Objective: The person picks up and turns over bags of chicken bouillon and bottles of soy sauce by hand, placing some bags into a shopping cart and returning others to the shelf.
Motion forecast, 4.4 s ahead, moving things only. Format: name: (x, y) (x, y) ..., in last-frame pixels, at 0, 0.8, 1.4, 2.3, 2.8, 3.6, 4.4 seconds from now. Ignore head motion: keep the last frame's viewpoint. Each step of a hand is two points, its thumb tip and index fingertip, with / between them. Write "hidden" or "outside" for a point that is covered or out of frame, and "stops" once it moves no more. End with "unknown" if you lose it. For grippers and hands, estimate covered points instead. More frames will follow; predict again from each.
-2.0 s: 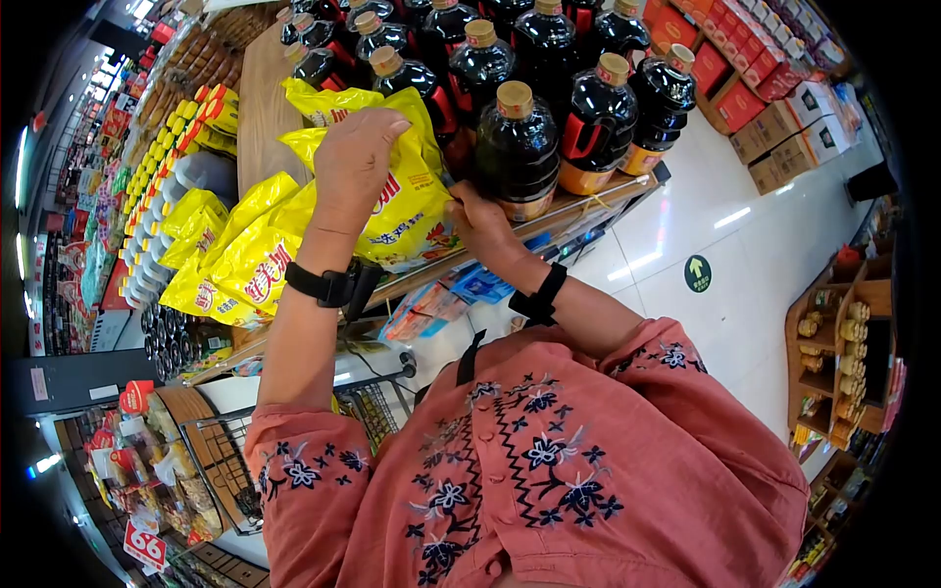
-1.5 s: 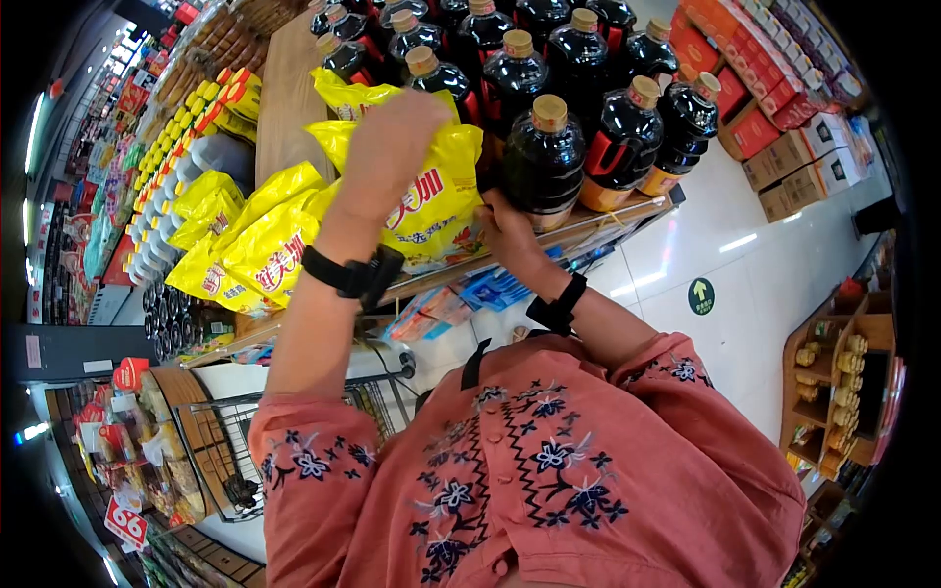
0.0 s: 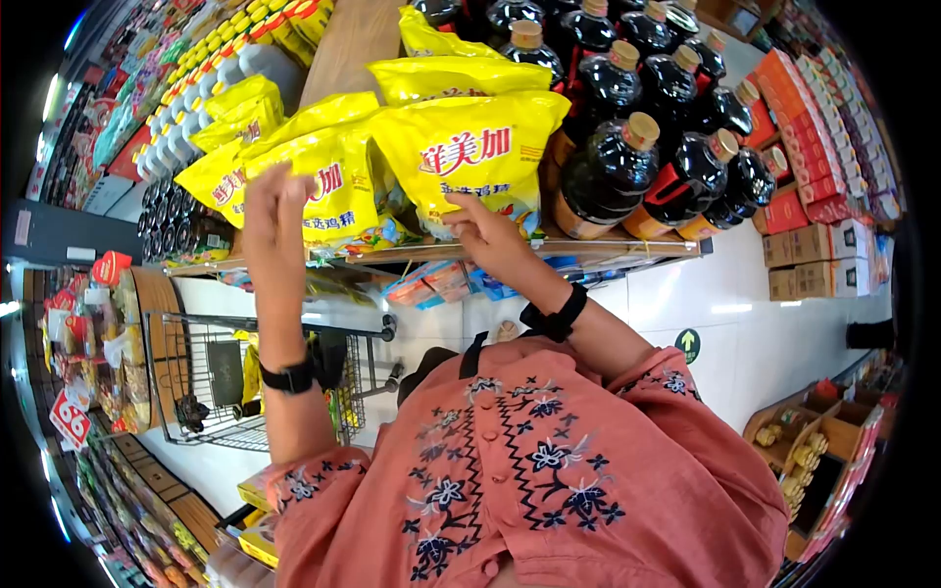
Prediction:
yellow chicken bouillon bag: (470, 165) (459, 173) (459, 169) (453, 174) stops
left hand: (295, 187)/(291, 170) (348, 310)/(350, 300) (358, 320)/(362, 312) (300, 343)/(305, 336) (277, 404)/(279, 411) (234, 379)/(233, 381) (257, 388)/(248, 388)
right hand: (458, 230)/(451, 199) (427, 106)/(427, 98) (426, 96)/(434, 95) (278, 160)/(273, 153) (256, 326)/(260, 324) stops

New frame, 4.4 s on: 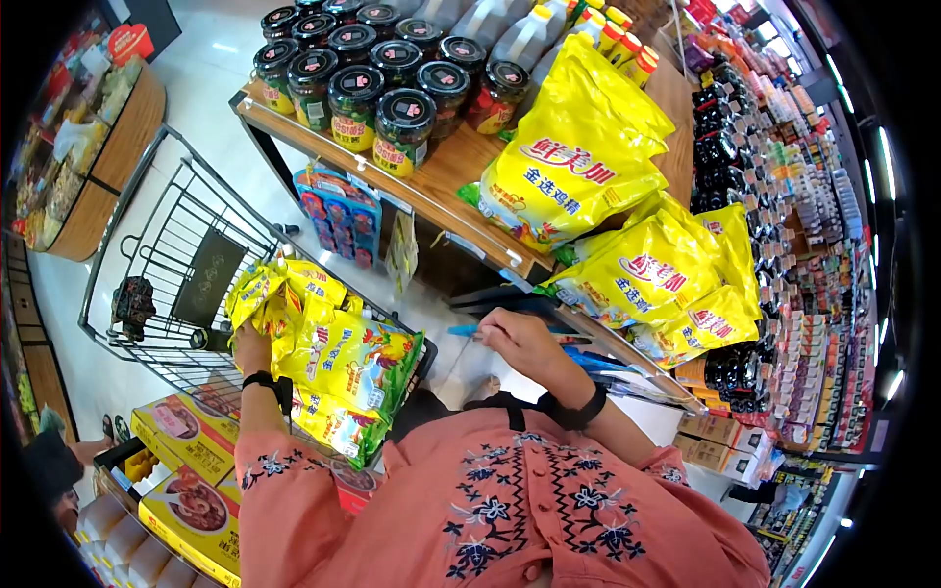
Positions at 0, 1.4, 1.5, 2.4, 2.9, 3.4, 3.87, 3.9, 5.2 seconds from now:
black-lidded jar with yellow-green label: (403, 131) (403, 131) (403, 131) (404, 129) (403, 128) (400, 126) (393, 122) (393, 121) (376, 110)
black-lidded jar with yellow-green label: (354, 107) (354, 107) (354, 107) (354, 107) (354, 107) (354, 107) (346, 99) (345, 99) (335, 87)
left hand: (265, 334)/(249, 326) (391, 203)/(374, 160) (417, 197)/(402, 159) (416, 170)/(367, 142) (414, 169)/(368, 140) (413, 167)/(365, 139) (408, 160)/(361, 134) (408, 159)/(360, 134) (398, 142)/(354, 125)
right hand: (488, 335)/(488, 329) (471, 247)/(480, 235) (476, 244)/(485, 234) stops

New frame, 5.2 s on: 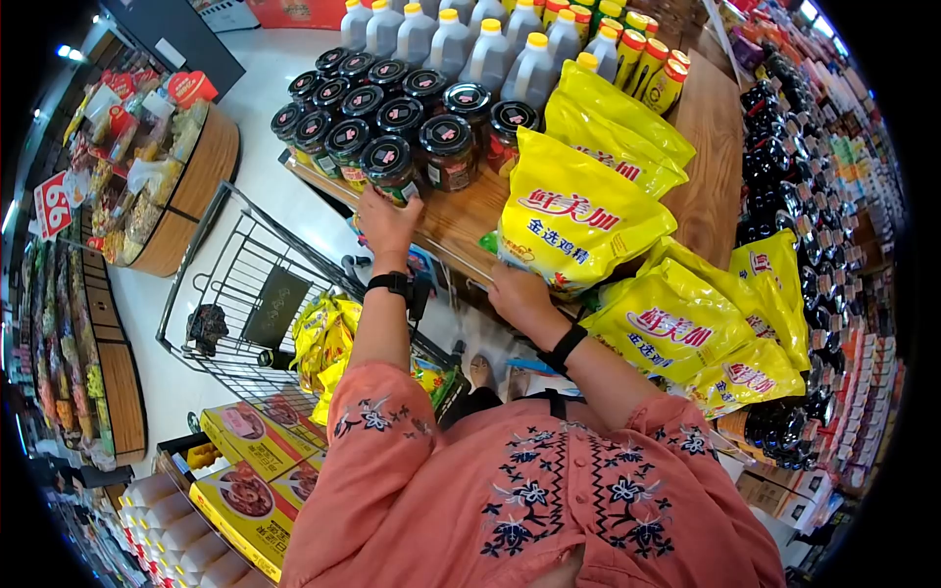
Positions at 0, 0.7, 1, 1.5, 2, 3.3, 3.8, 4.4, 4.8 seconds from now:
black-lidded jar with yellow-green label: (390, 169) (385, 167) (379, 166) (373, 164) stops
black-lidded jar of brown sauce: (448, 151) (448, 151) (448, 151) (448, 151) (448, 151) (437, 165) (426, 177) (409, 179) (409, 179)
black-lidded jar with yellow-green label: (350, 151) (344, 152) (339, 152) (334, 149) stops
left hand: (415, 197)/(372, 184) (409, 193)/(366, 182) (404, 191)/(367, 187) (400, 188)/(359, 180) (390, 199)/(352, 191) (445, 167)/(423, 140) (434, 183)/(415, 148) (510, 125)/(505, 99) (511, 127)/(505, 111)

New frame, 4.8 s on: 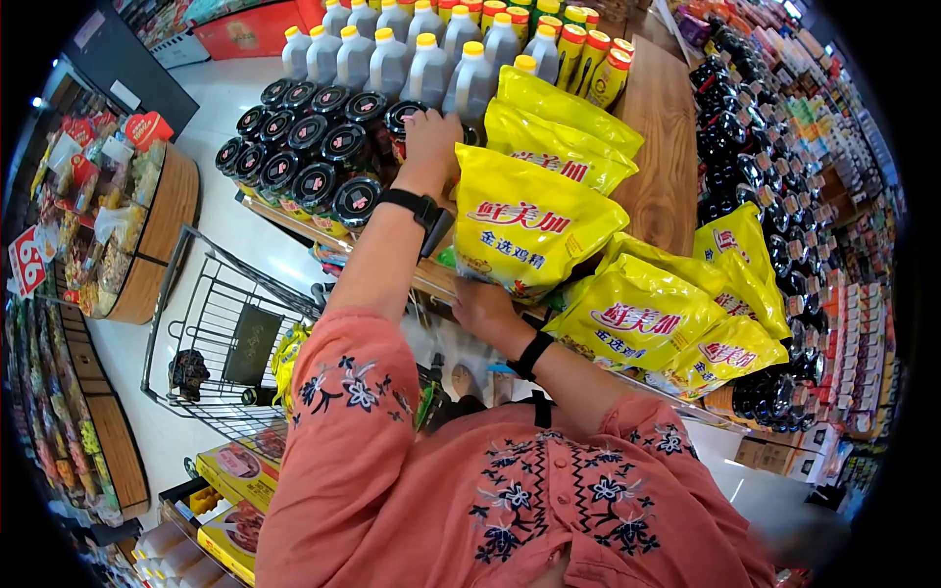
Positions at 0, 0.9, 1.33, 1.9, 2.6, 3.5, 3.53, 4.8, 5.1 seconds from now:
black-lidded jar with red label: (453, 143) (405, 178) (406, 178) (398, 174) stops
left hand: (453, 141)/(446, 125) (410, 170)/(385, 137) (410, 165)/(373, 132) (383, 210)/(357, 179) (435, 317)/(422, 306) (404, 428)/(389, 423) (389, 432)/(377, 427) (336, 430)/(344, 431) (346, 442)/(352, 436)
right hand: (458, 299)/(462, 293) (458, 302)/(462, 297) (455, 304)/(463, 296) (456, 304)/(461, 291) (465, 364)/(471, 355) (476, 385)/(482, 379) (472, 385)/(479, 379) (409, 414)/(414, 405) (419, 411)/(424, 402)

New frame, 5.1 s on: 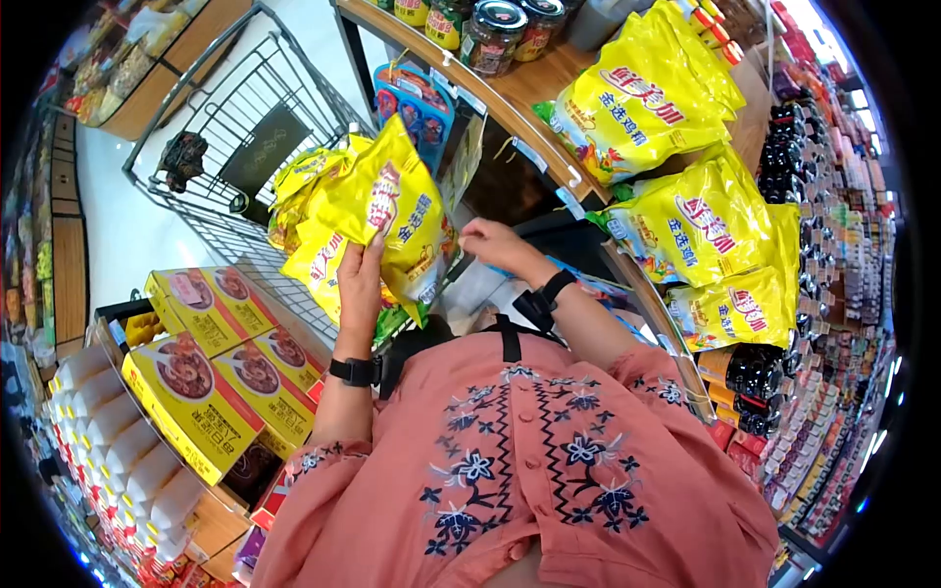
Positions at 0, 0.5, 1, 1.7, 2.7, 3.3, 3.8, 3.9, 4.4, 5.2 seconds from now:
yellow chicken bouillon bag: (388, 218) (506, 237) (621, 274) (642, 262) (611, 297) (608, 281) (647, 74) (634, 52) (605, 19) (607, 23)
left hand: (378, 240)/(384, 239) (413, 223)/(427, 194) (572, 259)/(579, 232) (595, 350)/(560, 286) (564, 335)/(533, 306) (529, 329)/(502, 281) (578, 91)/(561, 76) (577, 69)/(580, 60) (551, 14)/(576, 22) (566, 51)/(559, 40)
right hand: (460, 243)/(463, 239) (581, 242)/(531, 220) (661, 263)/(615, 240) (662, 296)/(636, 258) (633, 282)/(591, 270) (634, 277)/(597, 245) (606, 137)/(653, 91) (582, 117)/(642, 66) (555, 71)/(606, 36) (576, 89)/(610, 59)

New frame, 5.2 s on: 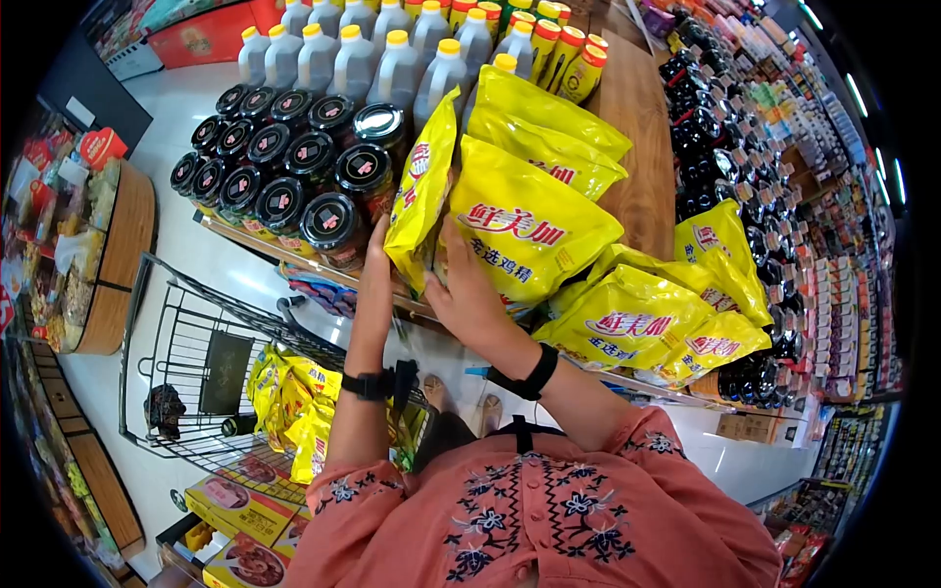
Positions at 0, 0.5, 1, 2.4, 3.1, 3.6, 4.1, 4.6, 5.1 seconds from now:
yellow chicken bouillon bag: (422, 188) (443, 160) (432, 190) (431, 179) stops
yellow chicken bouillon bag: (313, 445) hidden hidden (351, 446) (337, 456) (354, 408) (398, 356) (434, 340) (515, 351)
left hand: (398, 250)/(393, 219) (426, 237)/(408, 198) (430, 241)/(420, 210) (349, 492)/(357, 489) (340, 522)/(328, 505) (358, 538)/(333, 504) (420, 541)/(403, 494) (471, 516)/(452, 474) (553, 499)/(531, 451)
right hand: (431, 278)/(450, 219) (432, 261)/(435, 206) (469, 361)/(460, 325) (424, 446)/(417, 441) (405, 455)/(401, 444) (417, 505)/(383, 471) (511, 467)/(475, 430) (598, 450)/(558, 421) (710, 440)/(681, 408)

